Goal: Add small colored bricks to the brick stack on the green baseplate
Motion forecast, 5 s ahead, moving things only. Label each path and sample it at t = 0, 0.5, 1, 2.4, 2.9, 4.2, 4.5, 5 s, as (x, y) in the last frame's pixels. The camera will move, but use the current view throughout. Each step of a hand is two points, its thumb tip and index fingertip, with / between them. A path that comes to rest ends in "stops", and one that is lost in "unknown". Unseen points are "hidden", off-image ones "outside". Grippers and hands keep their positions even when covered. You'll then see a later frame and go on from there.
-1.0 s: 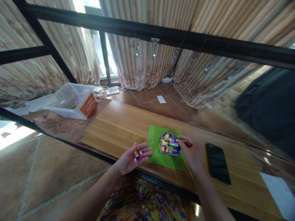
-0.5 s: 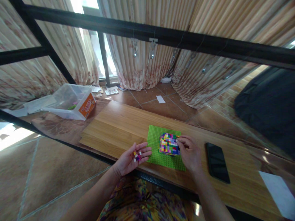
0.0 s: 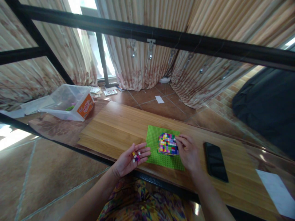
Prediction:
small white brick: (139, 153) (139, 153) (139, 153) (138, 153) (174, 141) (175, 141) hidden hidden
right hand: (178, 140)/(174, 139) (177, 142)/(173, 140) (177, 140)/(176, 140) (141, 156)/(136, 154) (174, 142)/(172, 141) (175, 141)/(175, 139) (147, 160)/(144, 159) (139, 160)/(137, 158)

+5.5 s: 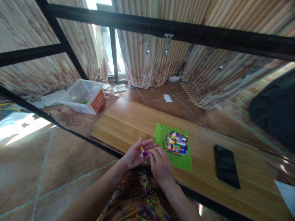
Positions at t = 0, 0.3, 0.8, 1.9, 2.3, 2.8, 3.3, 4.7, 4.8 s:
small magenta brick: (146, 155) (146, 154) (146, 153) (146, 154) (146, 154) (145, 153) (153, 149) (181, 137) (180, 138)
small magenta brick: (147, 152) (177, 142) (182, 138) hidden hidden hidden hidden hidden hidden
left hand: (142, 139)/(153, 140) (143, 140)/(153, 141) (143, 140)/(153, 141) (142, 139)/(153, 141) (142, 139)/(153, 141) (142, 138)/(152, 141) (155, 146)/(154, 153) (155, 149)/(153, 148) (155, 149)/(153, 149)
right hand: (151, 153)/(147, 153) (177, 145)/(174, 143) (183, 139)/(180, 139) (184, 139)/(184, 137) (150, 155)/(146, 153) (146, 154)/(144, 153) (155, 151)/(153, 153) (182, 136)/(178, 139) (182, 138)/(178, 139)

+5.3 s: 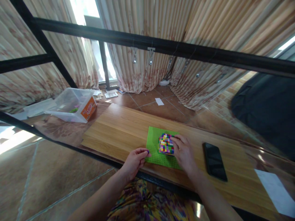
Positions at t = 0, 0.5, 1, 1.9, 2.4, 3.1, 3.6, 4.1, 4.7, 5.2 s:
small dark purple brick: (148, 152) (157, 154) (169, 141) hidden hidden hidden hidden hidden hidden hidden
small pale pink brick: hidden hidden hidden hidden (140, 153) (140, 153) (154, 147) (168, 137) (165, 138) (165, 137)
left hand: (150, 152)/(148, 152) (156, 154)/(156, 156) (152, 150)/(153, 153) (146, 149)/(147, 150) (136, 142)/(145, 145) (133, 142)/(145, 143) (134, 142)/(146, 144) stops
right hand: (174, 142)/(169, 139) (160, 157)/(157, 154) (171, 143)/(169, 141) (172, 136)/(172, 134) (170, 136)/(169, 135) (142, 153)/(140, 154) (155, 148)/(153, 147) (170, 139)/(167, 138) (167, 139)/(165, 139) (167, 137)/(169, 135)

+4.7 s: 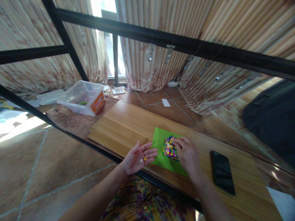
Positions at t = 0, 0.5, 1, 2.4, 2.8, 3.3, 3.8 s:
small yellow brick: (145, 159) (145, 159) (145, 158) (179, 142) (171, 140) (172, 140) hidden
right hand: (175, 142)/(172, 141) (175, 140)/(176, 138) (177, 142)/(181, 137) (180, 144)/(176, 142) (172, 141)/(169, 142) (174, 140)/(174, 140) (174, 138)/(173, 137)

